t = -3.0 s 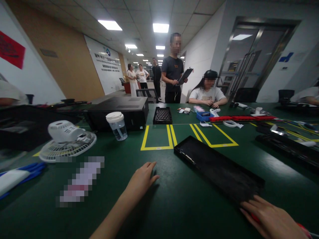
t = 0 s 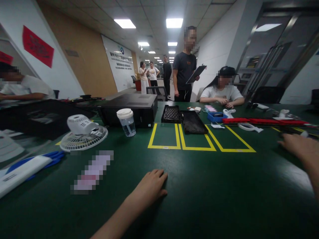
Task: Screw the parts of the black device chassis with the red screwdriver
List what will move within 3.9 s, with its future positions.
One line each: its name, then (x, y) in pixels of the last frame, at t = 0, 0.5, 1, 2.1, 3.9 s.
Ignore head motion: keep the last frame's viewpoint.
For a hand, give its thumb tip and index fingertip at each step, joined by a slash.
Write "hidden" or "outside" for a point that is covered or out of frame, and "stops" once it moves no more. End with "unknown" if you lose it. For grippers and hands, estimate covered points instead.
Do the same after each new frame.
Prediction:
black keyboard chassis: (303, 151) (309, 166) (313, 175) (200, 169) (184, 164)
red-handled screwdriver: hidden hidden (318, 195) hidden (172, 151)
left hand: (166, 192)/(169, 176) (166, 193)/(170, 175) (168, 195)/(172, 177) (175, 204)/(175, 171) (167, 193)/(168, 159)

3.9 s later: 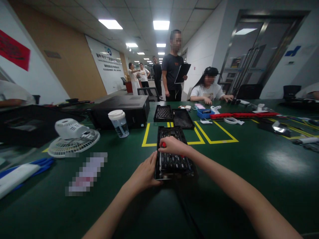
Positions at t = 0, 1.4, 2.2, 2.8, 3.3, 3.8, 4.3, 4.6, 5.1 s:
red-handled screwdriver: (163, 145) (204, 138) (204, 138) (204, 140) (201, 145) (199, 147) (199, 151) (203, 146) (195, 147)
left hand: (160, 182)/(160, 152) (177, 158)/(177, 156) (176, 152)/(177, 149) (175, 172)/(174, 163) (175, 174)/(174, 167) (176, 174)/(175, 167) (175, 173)/(174, 160) (173, 181)/(176, 174) (175, 183)/(182, 177)
right hand: (160, 149)/(161, 148) (207, 120)/(208, 122) (207, 119)/(208, 122) (216, 117)/(215, 122) (215, 122)/(215, 128) (216, 124)/(215, 132) (220, 127)/(217, 135) (221, 122)/(218, 130) (202, 126)/(203, 132)

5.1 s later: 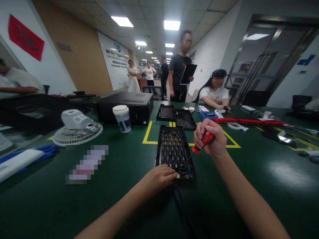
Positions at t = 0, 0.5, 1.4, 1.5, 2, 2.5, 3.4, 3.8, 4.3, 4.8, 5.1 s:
red-handled screwdriver: (198, 147) (190, 149) (183, 150) (183, 150) (181, 151) stops
left hand: (173, 182)/(180, 177) (173, 179)/(177, 173) stops
right hand: (206, 127)/(207, 133) (194, 130)/(195, 136) (183, 133)/(184, 138) (182, 133)/(184, 139) (180, 135)/(181, 140) (183, 133)/(175, 140) (182, 134)/(179, 136) (181, 134)/(183, 136) (177, 137)/(186, 136) (175, 137)/(184, 136) (175, 136)/(184, 134)

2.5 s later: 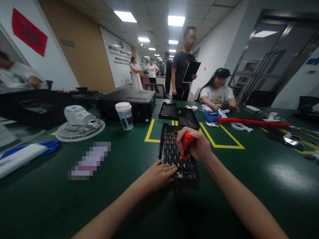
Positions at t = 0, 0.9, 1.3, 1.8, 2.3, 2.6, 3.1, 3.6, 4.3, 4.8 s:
right hand: (190, 132)/(181, 140) (189, 134)/(186, 135) (187, 133)/(189, 136) (184, 137)/(192, 136) (182, 136)/(191, 136) (181, 135)/(191, 134) (183, 134)/(183, 136) (193, 129)/(185, 136) (192, 131)/(185, 136) (191, 132)/(187, 136)

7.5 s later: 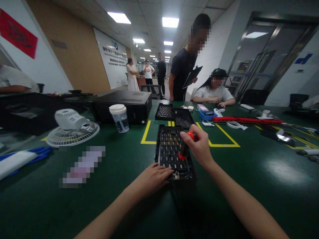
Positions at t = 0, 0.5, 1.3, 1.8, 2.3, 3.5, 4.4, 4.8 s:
right hand: (181, 133)/(192, 140) (180, 136)/(175, 140) (183, 134)/(178, 142) (191, 131)/(184, 140) (190, 133)/(183, 139) (188, 135)/(184, 137) (186, 137)/(186, 138) (185, 136)/(189, 138)

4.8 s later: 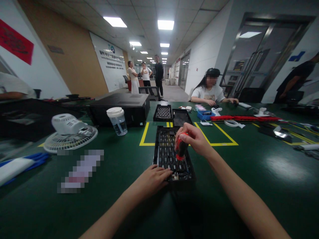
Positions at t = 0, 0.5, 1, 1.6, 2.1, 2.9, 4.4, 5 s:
right hand: (180, 137)/(184, 138) (178, 137)/(185, 139) (176, 134)/(186, 138) (176, 133)/(186, 138) (178, 132)/(185, 139) (181, 131)/(184, 134) (184, 131)/(180, 141) (184, 133)/(179, 137)

